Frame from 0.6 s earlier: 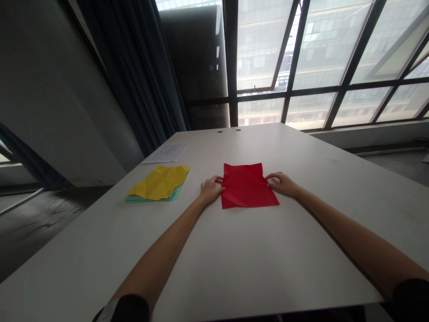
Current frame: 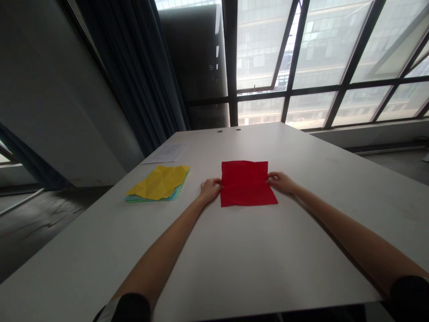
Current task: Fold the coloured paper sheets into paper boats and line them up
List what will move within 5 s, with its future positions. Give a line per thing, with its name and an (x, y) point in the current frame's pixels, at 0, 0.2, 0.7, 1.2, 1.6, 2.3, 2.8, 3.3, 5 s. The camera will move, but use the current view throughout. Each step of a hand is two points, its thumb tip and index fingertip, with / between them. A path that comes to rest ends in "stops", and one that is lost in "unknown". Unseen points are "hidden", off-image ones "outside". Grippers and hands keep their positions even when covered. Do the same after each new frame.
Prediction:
red paper sheet: (247, 184) (248, 188) (248, 194) (247, 195) (245, 193) (244, 192) (242, 193) (245, 183) (250, 192)
left hand: (223, 186)/(225, 183) (221, 185)/(225, 184) (226, 184)/(226, 185) (243, 195)/(243, 189) (238, 196)/(236, 183) (233, 196)/(231, 182) (226, 184)/(227, 178) unknown
right hand: (267, 181)/(264, 180) (268, 180)/(265, 180) (271, 179)/(263, 182) (250, 194)/(242, 187) (252, 195)/(247, 182) (255, 204)/(248, 191) (253, 195)/(253, 198) (261, 167)/(259, 174) (266, 186)/(263, 181)

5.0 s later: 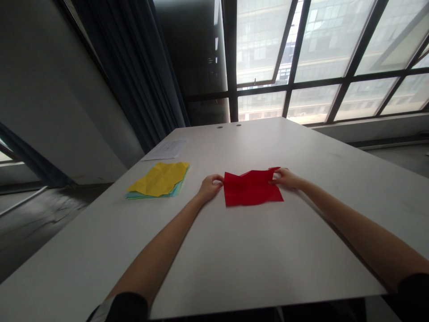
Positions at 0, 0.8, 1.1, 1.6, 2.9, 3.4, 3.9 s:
red paper sheet: (252, 188) (256, 194) (255, 191) (244, 188) (242, 187) (241, 188) (245, 186)
left hand: (223, 183)/(225, 182) (232, 189)/(241, 191) (236, 192)/(239, 195) (232, 190)/(235, 189) (237, 193)/(229, 178) (236, 189)/(233, 177) (216, 167)/(225, 167)

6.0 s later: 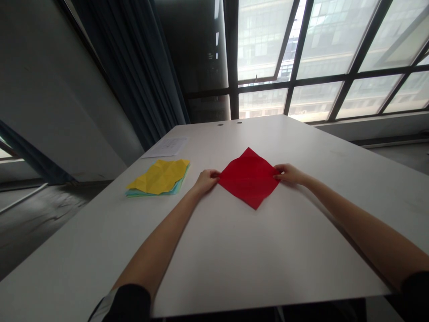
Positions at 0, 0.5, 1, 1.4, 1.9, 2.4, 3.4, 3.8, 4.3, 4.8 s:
red paper sheet: (249, 178) (250, 187) (250, 186) (249, 187) (250, 187) (248, 187) (249, 190) (252, 188) (255, 177) (258, 186)
left hand: (220, 179)/(223, 175) (214, 178)/(221, 179) (232, 181)/(235, 182) (238, 187)/(240, 185) (246, 194)/(240, 180) (247, 195)/(231, 177) (241, 196)/(229, 176) (239, 196)/(231, 176) (236, 187)/(225, 173) (234, 195)/(231, 178)
right hand: (274, 177)/(271, 176) (281, 175)/(271, 177) (263, 178)/(256, 179) (253, 198)/(246, 184) (256, 206)/(246, 179) (257, 204)/(250, 177) (263, 189)/(257, 182) (259, 176)/(256, 176) (269, 162)/(269, 164) (272, 169)/(273, 165)

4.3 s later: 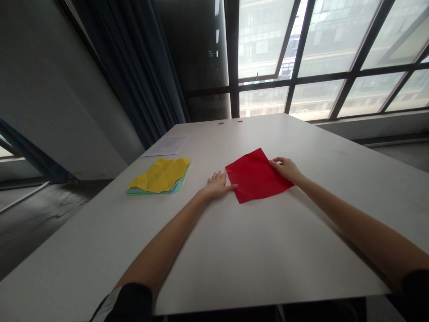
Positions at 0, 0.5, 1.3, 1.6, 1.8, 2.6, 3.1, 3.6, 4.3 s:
red paper sheet: (256, 176) (259, 185) (250, 185) (247, 179) (247, 179) (245, 189) (242, 183) stops
left hand: (237, 186)/(226, 172) (235, 194)/(232, 177) (230, 183)/(228, 172) (225, 177)/(226, 167) (225, 176)/(227, 174) (226, 180)/(228, 178) (219, 178)/(222, 178) (226, 180)/(225, 179) (226, 186)/(230, 179)
right hand: (270, 161)/(271, 163) (273, 168)/(275, 164) (273, 177)/(271, 173) (272, 175)/(276, 177) (273, 175)/(272, 172) (258, 179)/(250, 180) (254, 195)/(249, 198) (258, 197)/(252, 199) (257, 201)/(250, 203)

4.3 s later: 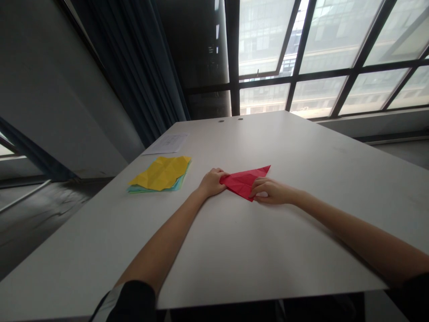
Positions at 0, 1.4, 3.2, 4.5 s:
red paper sheet: (243, 182) (247, 181) (248, 185) (251, 173)
left hand: (227, 183)/(231, 176) (244, 186)/(241, 176) (227, 168)/(227, 174) (236, 173)/(235, 168)
right hand: (257, 198)/(250, 200) (257, 199)/(254, 202) (262, 170)/(260, 173) (271, 159)/(271, 153)

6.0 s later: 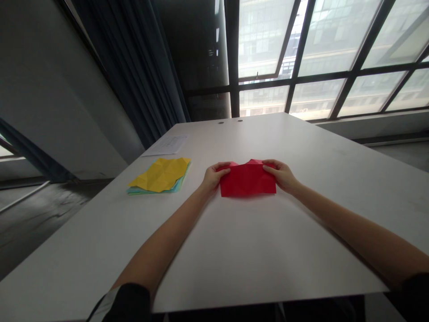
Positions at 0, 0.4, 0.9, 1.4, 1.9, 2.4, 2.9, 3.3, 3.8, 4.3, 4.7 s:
red paper sheet: (248, 179) (253, 183) (259, 202) (242, 173) (244, 174) (245, 176) (243, 178) (244, 177) (248, 179) (247, 178) (245, 176)
left hand: (232, 169)/(230, 163) (220, 160)/(231, 169) (233, 176)/(237, 175) (223, 164)/(215, 159) (231, 172)/(229, 165) (232, 169)/(229, 163) (231, 167)/(227, 166) (235, 167)/(234, 167) (241, 172)/(239, 169) (240, 170)/(237, 170) (239, 169)/(230, 161)
right hand: (264, 166)/(263, 163) (267, 166)/(264, 161) (265, 175)/(258, 168) (271, 160)/(267, 153) (265, 167)/(262, 160) (264, 166)/(261, 163) (260, 167)/(258, 165) (261, 166)/(259, 164) (259, 166)/(256, 166) (267, 158)/(254, 166) (249, 184)/(247, 172)

